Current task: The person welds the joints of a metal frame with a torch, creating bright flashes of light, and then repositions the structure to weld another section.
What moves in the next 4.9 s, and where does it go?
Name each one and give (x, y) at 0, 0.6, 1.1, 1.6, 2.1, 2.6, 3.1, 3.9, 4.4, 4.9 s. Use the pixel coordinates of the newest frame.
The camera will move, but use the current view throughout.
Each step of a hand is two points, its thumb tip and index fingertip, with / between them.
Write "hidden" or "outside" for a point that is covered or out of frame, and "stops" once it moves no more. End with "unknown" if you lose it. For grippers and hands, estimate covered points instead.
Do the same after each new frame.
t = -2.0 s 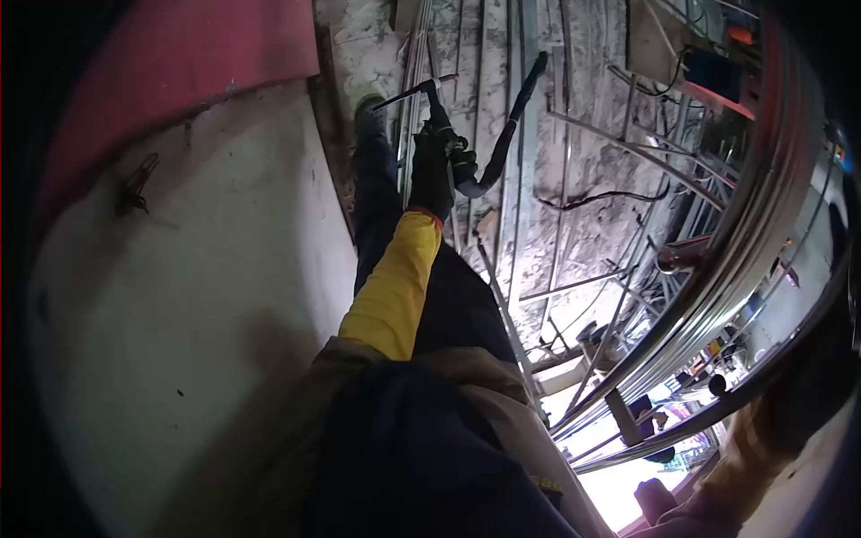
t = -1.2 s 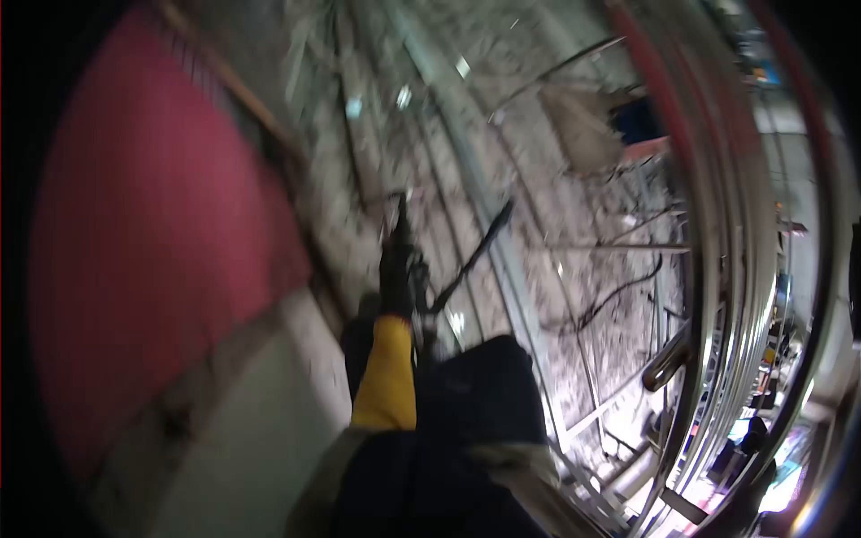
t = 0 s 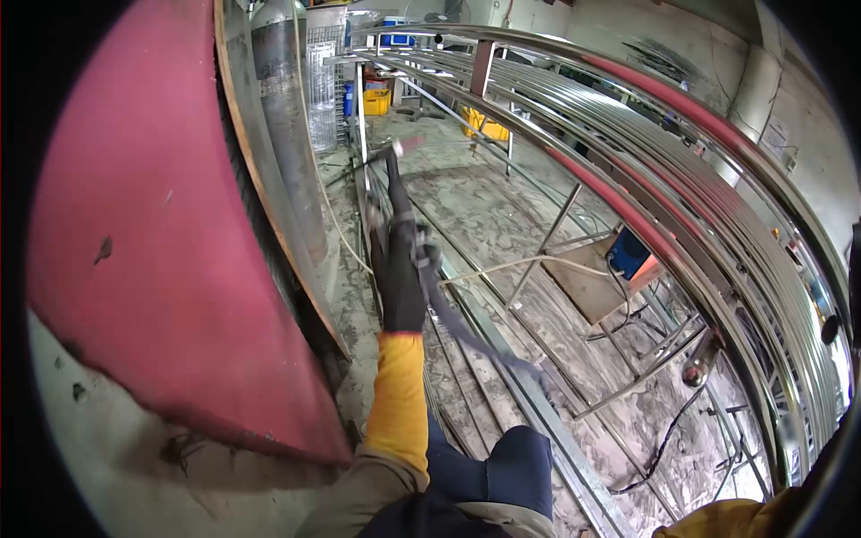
black TIG welding torch: (401, 204) (451, 101) stops
left hand: (405, 225)/(398, 211) (445, 106)/(455, 105) (439, 105)/(462, 107) (456, 103)/(461, 93) (451, 102)/(452, 103) (445, 103)/(457, 104) (460, 104)/(468, 102) (446, 105)/(468, 106) (459, 104)/(475, 110) unknown

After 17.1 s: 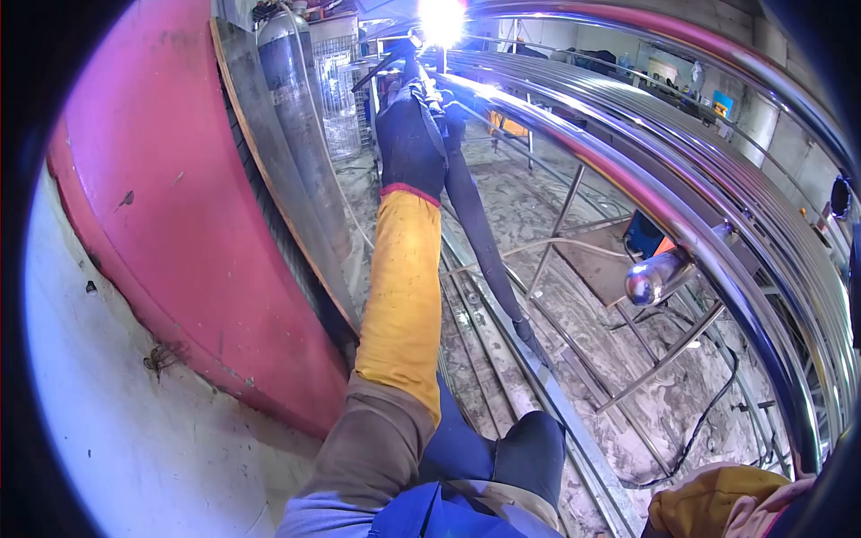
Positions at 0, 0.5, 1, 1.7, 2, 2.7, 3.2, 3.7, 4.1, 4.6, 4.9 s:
black TIG welding torch: (416, 78) (416, 79) (383, 119) hidden hidden outside (615, 7) (628, 10) (633, 7) (638, 13) outside
left hand: (415, 84)/(434, 84) (412, 86)/(436, 90) (385, 115)/(392, 118) outside unknown

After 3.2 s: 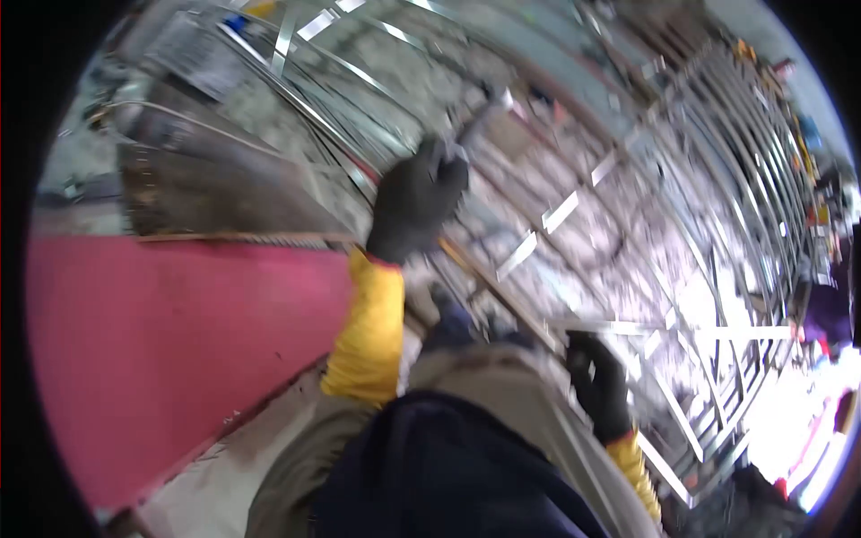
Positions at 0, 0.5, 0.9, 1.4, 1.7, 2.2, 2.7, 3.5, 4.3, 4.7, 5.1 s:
black TIG welding torch: (457, 143) (468, 145) (472, 144) (476, 148) (469, 144) stops
right hand: (570, 358)/(571, 339) (589, 345)/(590, 334) (606, 335)/(608, 318) (477, 296)/(493, 262) (475, 292)/(483, 263) (472, 298)/(483, 271) (473, 295)/(476, 268) stops

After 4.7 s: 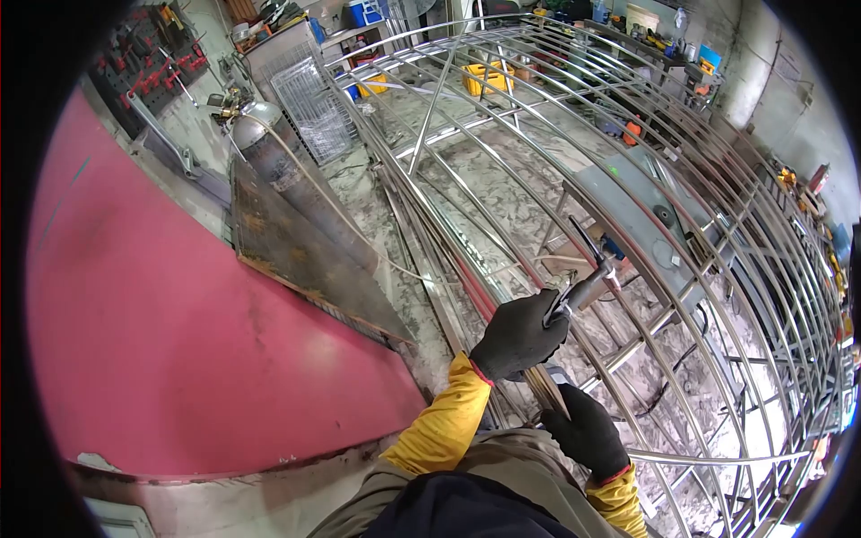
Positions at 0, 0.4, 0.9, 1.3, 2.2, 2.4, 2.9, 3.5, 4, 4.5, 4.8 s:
black TIG welding torch: (574, 296) (574, 295) (573, 295) (574, 295) (577, 294) (577, 294) (577, 293) (399, 288) (387, 315) (393, 279) (392, 273)
left hand: (562, 316)/(551, 312) (563, 318)/(551, 312) (562, 317)/(552, 313) (564, 316)/(551, 312) (563, 317)/(552, 311) (562, 317)/(552, 312) (562, 318)/(552, 314) (395, 306)/(404, 296) (381, 320)/(387, 323) (393, 275)/(391, 282) (394, 270)/(388, 280)

